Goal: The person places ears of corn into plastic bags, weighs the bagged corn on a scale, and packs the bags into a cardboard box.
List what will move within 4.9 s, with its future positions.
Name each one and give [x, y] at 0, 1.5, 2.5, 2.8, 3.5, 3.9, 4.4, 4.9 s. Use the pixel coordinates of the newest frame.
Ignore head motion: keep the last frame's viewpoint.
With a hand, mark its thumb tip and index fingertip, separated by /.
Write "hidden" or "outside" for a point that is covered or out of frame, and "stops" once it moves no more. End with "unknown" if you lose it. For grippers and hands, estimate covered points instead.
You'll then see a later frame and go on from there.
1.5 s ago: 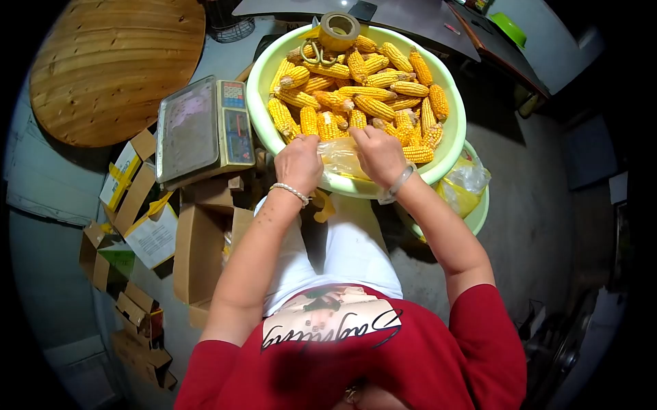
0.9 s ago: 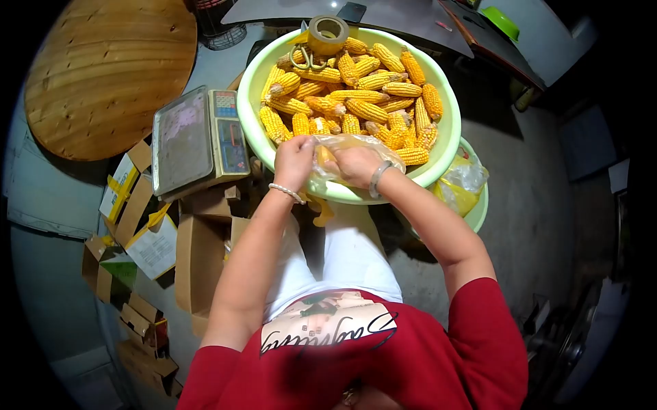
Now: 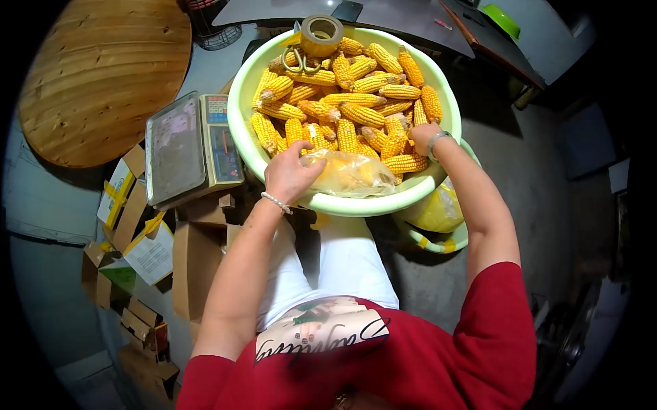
clear plastic bag: [351, 174] [342, 172] [329, 168] [343, 171] [341, 172] [329, 173] [337, 170] [335, 170]
yellow ear of corn: [419, 141] [332, 165] [336, 182] [339, 183] [335, 186] stops
yellow ear of corn: hidden hidden [399, 132] [396, 129] [385, 121] [324, 163] [332, 169] [332, 168]
left hand: [319, 160]/[307, 152] [309, 143]/[304, 149] [302, 147]/[300, 152] [306, 148]/[302, 151] [304, 145]/[300, 152] [300, 144]/[302, 149] [304, 152]/[304, 154] [296, 147]/[294, 148]
right hand: [422, 145]/[418, 141] [340, 188]/[327, 158] [336, 176]/[328, 171] [390, 144]/[389, 131] [397, 131]/[385, 116] [333, 167]/[328, 149] [365, 153]/[365, 128] [368, 149]/[370, 148]

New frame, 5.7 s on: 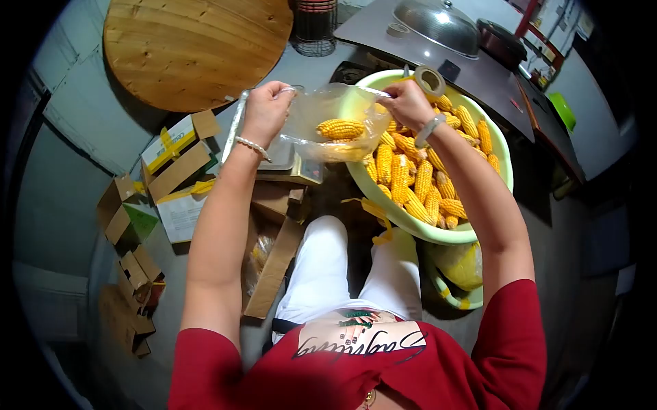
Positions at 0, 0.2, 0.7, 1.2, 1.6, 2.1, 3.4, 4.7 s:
clear plastic bag: [335, 123] [288, 117] [261, 116] [264, 126] [266, 125] [263, 125] stops
yellow ear of corn: [339, 152] [294, 141] [262, 130] [265, 135] stops
yellow ear of corn: [340, 129] [294, 122] [261, 118] [259, 121] [260, 120] [260, 123] stops
open brown cardboard box: [267, 256] [267, 256] [267, 256] [267, 256] [267, 256] [267, 256] [244, 258] [246, 258]
left hand: [292, 91]/[294, 97] [251, 95]/[252, 102] [233, 112]/[234, 117] [237, 128]/[236, 132] [239, 134]/[235, 135] [240, 140]/[228, 135] [279, 183]/[277, 174] [333, 245]/[332, 245]
right hand: [377, 98]/[378, 101] [323, 92]/[329, 92] [281, 94]/[284, 93] [286, 107]/[288, 108] [294, 111]/[292, 108] [296, 132]/[294, 126] [369, 155]/[360, 142] [366, 200]/[373, 182]

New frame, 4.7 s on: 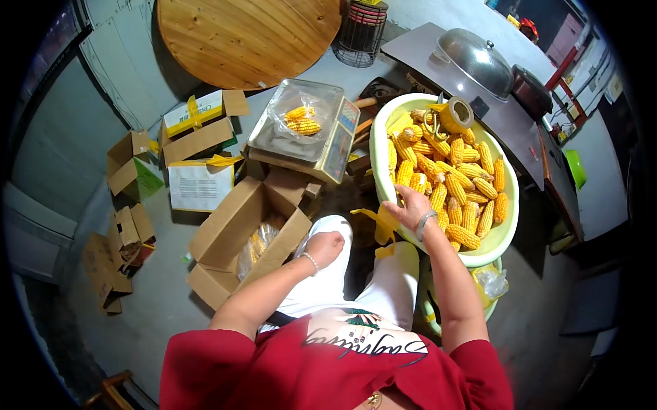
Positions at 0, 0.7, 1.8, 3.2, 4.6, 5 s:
left hand: [342, 242]/[341, 243] [343, 242]/[341, 242] [341, 239]/[340, 240] [279, 121]/[266, 127] [300, 107]/[305, 102] [299, 103]/[293, 101]
right hand: [387, 205]/[395, 190] [397, 192]/[394, 192] stops

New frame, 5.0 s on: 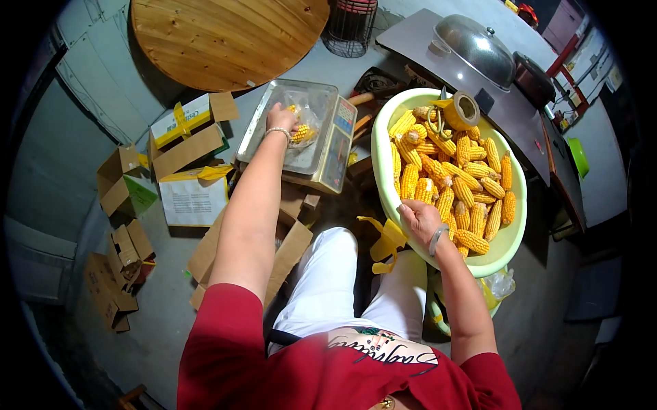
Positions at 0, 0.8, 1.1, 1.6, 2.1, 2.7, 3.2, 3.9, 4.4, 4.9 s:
clear plastic bag: [300, 125] [305, 122] [297, 120] [349, 117] [449, 178] [455, 237] [451, 235] stops
yellow ear of corn: [302, 134] [305, 133] [300, 134] [362, 146] [465, 214] hidden hidden hidden hidden hidden
yellow ear of corn: [293, 112] [294, 118] [295, 121] [353, 126] [466, 196] hidden hidden hidden hidden hidden
left hand: [289, 109]/[283, 106] [298, 89]/[294, 88] [301, 80]/[302, 79] [380, 58]/[379, 56] [505, 140]/[503, 133] [490, 220]/[488, 216] [470, 221]/[474, 216] [483, 222]/[487, 219] [461, 220]/[455, 211] [457, 234]/[467, 216]
right hand: [402, 208]/[401, 206] [402, 209]/[401, 207] [403, 208]/[402, 208] [416, 207]/[413, 205] [478, 207]/[476, 202] [464, 227]/[460, 218] [466, 220]/[459, 222] [453, 235]/[451, 235] [467, 212]/[458, 224] [472, 217]/[466, 220]

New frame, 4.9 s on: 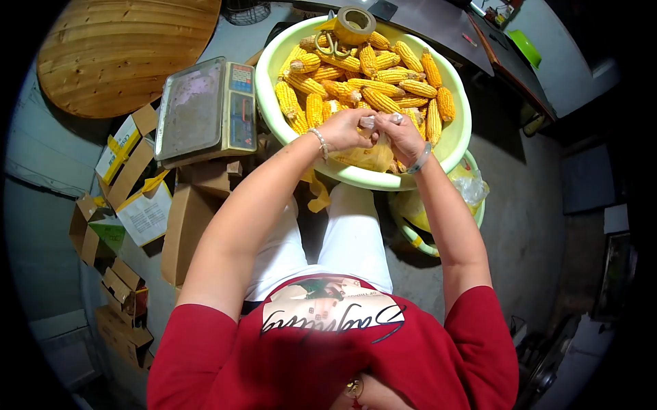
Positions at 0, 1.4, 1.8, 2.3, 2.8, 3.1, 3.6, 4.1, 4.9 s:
clear plastic bag: [365, 150] [360, 149] [362, 151] [367, 138] [224, 122] [178, 210] [198, 261] [209, 270] [216, 262]
left hand: [369, 143]/[377, 121] [346, 124]/[344, 123] [367, 122]/[366, 109] [375, 117]/[372, 119] [208, 81]/[210, 71] [160, 186]/[160, 180] [178, 252]/[183, 249] [195, 269]/[199, 266] [214, 270]/[217, 273]
right hand: [376, 118]/[371, 125] [374, 134]/[373, 131] [368, 125]/[366, 128] [404, 118]/[401, 113] [402, 137]/[399, 136] [400, 139]/[397, 138] [400, 141]/[397, 140] [400, 143]/[398, 143] [401, 146]/[400, 146]

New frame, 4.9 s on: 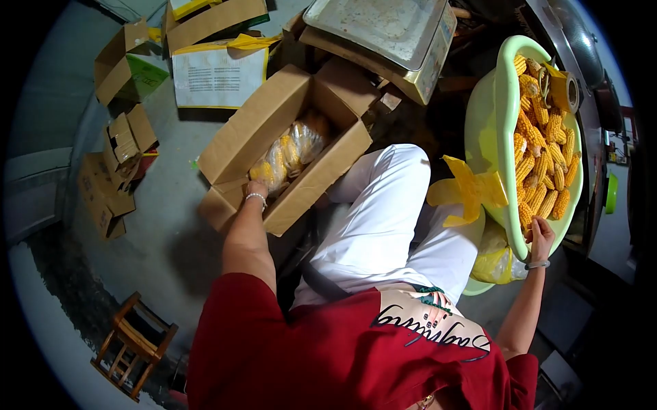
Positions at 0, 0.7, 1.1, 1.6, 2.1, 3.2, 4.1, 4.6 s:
left hand: [261, 180]/[262, 184] [257, 177]/[257, 176] [270, 186]/[270, 187] [266, 185]/[265, 188] [282, 187]/[281, 189] [267, 203]/[263, 198] [412, 180]/[413, 181] [404, 172]/[405, 174]
right hand: [534, 220]/[532, 218] [534, 220]/[531, 218] [533, 220]/[531, 218] [532, 220]/[529, 219] [530, 220]/[527, 219] [533, 222]/[532, 219] [520, 282]/[522, 279] [517, 276]/[522, 266]

